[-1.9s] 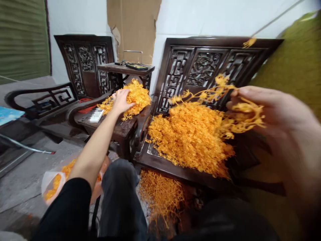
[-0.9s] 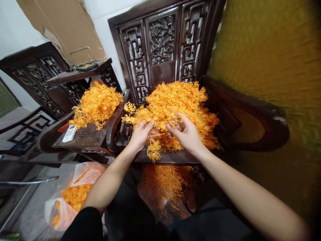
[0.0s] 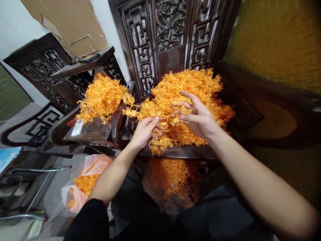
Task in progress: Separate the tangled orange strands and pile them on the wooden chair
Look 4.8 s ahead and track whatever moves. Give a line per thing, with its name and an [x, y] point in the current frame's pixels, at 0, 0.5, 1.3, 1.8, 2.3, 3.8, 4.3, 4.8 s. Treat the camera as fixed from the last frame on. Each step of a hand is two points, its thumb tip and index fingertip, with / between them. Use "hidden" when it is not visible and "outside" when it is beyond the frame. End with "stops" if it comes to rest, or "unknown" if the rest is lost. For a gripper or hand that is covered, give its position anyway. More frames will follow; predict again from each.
branched orange plastic sprig: [156, 122] [155, 131] [153, 129] [137, 125] [149, 133] [152, 134] [166, 142] [166, 149]
left hand: [160, 117]/[160, 122] [154, 118]/[153, 122] [149, 116]/[150, 121] [142, 112]/[143, 119] [150, 114]/[151, 121] [159, 123]/[152, 142] [167, 135]/[162, 142] [168, 142]/[161, 149]
right hand: [178, 115]/[180, 92] [169, 123]/[166, 116] [186, 107]/[179, 112] [200, 99]/[200, 107] [164, 122]/[164, 129] [176, 124]/[169, 125] [181, 110]/[179, 111] [183, 110]/[186, 115]

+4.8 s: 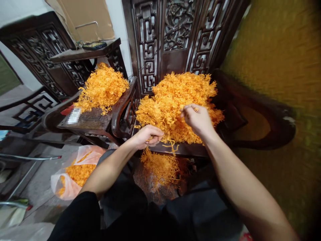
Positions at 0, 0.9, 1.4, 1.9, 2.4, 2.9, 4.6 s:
branched orange plastic sprig: [164, 139] [163, 142] [164, 140] [169, 139] [163, 148] [158, 151] [150, 133]
left hand: [166, 133]/[159, 139] [163, 138]/[157, 143] [164, 137]/[160, 142] [166, 140]/[162, 145] [161, 151]/[156, 154] [159, 154]/[154, 156] [154, 127]/[155, 124]
right hand: [182, 106]/[184, 112] [194, 89]/[189, 100] unknown

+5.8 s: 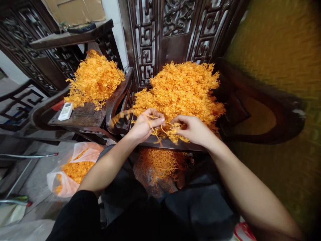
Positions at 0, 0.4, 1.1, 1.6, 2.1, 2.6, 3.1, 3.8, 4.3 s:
branched orange plastic sprig: [160, 125] [183, 147] [162, 136] [164, 139] [161, 130] [160, 130] [140, 136] [167, 134] [161, 129]
left hand: [168, 123]/[157, 118] [161, 117]/[163, 126] [165, 132]/[168, 130] [165, 133]/[164, 140] [164, 117]/[162, 134] [168, 127]/[159, 140] [148, 121]/[142, 132] [172, 130]/[161, 135] [164, 124]/[159, 127]
right hand: [171, 128]/[170, 125] [182, 119]/[189, 117] [188, 117]/[185, 93] [163, 130]/[160, 107] [166, 109]/[171, 118] [177, 95]/[186, 111] [217, 86]/[204, 107] [167, 109]/[172, 119] [171, 106]/[167, 113]

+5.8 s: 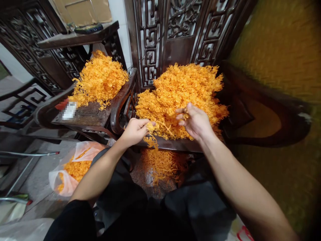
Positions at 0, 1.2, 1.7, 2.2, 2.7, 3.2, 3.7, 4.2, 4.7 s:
branched orange plastic sprig: [154, 131] [162, 138] [160, 124] [171, 122] [161, 126] [159, 125] [167, 123] [158, 124] [155, 130]
left hand: [154, 124]/[148, 134] [171, 131]/[162, 138] [167, 111]/[161, 113] [179, 117]/[166, 119] [165, 119]/[163, 110] [165, 118]/[154, 118] [178, 118]/[164, 120] [164, 114]/[158, 109] [164, 122]/[157, 119]
right hand: [184, 100]/[185, 109] [166, 126]/[169, 123] [190, 109]/[184, 116] [176, 111]/[174, 118] [202, 96]/[196, 100] [180, 102]/[171, 112] [182, 89]/[179, 103] [176, 96]/[174, 99] [190, 86]/[190, 97]

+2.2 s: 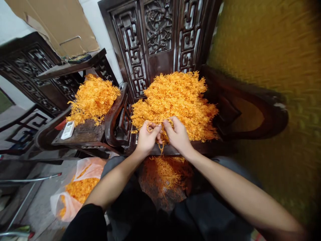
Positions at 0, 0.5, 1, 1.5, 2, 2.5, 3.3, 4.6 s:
branched orange plastic sprig: [160, 130] [150, 134] [148, 134] [156, 130] [148, 133] [145, 140] [132, 146] [139, 153]
left hand: [165, 125]/[156, 127] [152, 128]/[150, 120] [152, 127]/[144, 128] [163, 126]/[153, 128] [150, 123]/[146, 119] [151, 131]/[146, 129] [137, 135]/[134, 133] [148, 148]/[148, 146]
right hand: [162, 119]/[163, 125] [182, 103]/[179, 106] [163, 110]/[159, 120] [164, 99]/[165, 110] [160, 106]/[161, 107] [172, 95]/[175, 103] [164, 106]/[165, 108] [131, 83]/[132, 85]

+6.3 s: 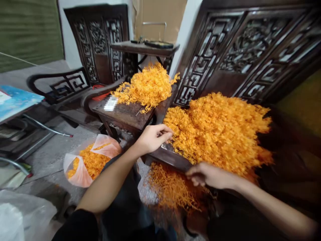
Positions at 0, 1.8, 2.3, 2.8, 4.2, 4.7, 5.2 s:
branched orange plastic sprig: hidden [167, 81] [195, 59] hidden [229, 132] [242, 145] [232, 149]
left hand: [172, 133]/[173, 133] [159, 99]/[159, 98] [165, 88]/[154, 75] [165, 88]/[156, 74] [227, 146]/[222, 133] [197, 130]/[205, 123] [238, 142]/[236, 136]
right hand: [193, 176]/[190, 179] [171, 75]/[174, 74] [207, 49]/[205, 45] unknown

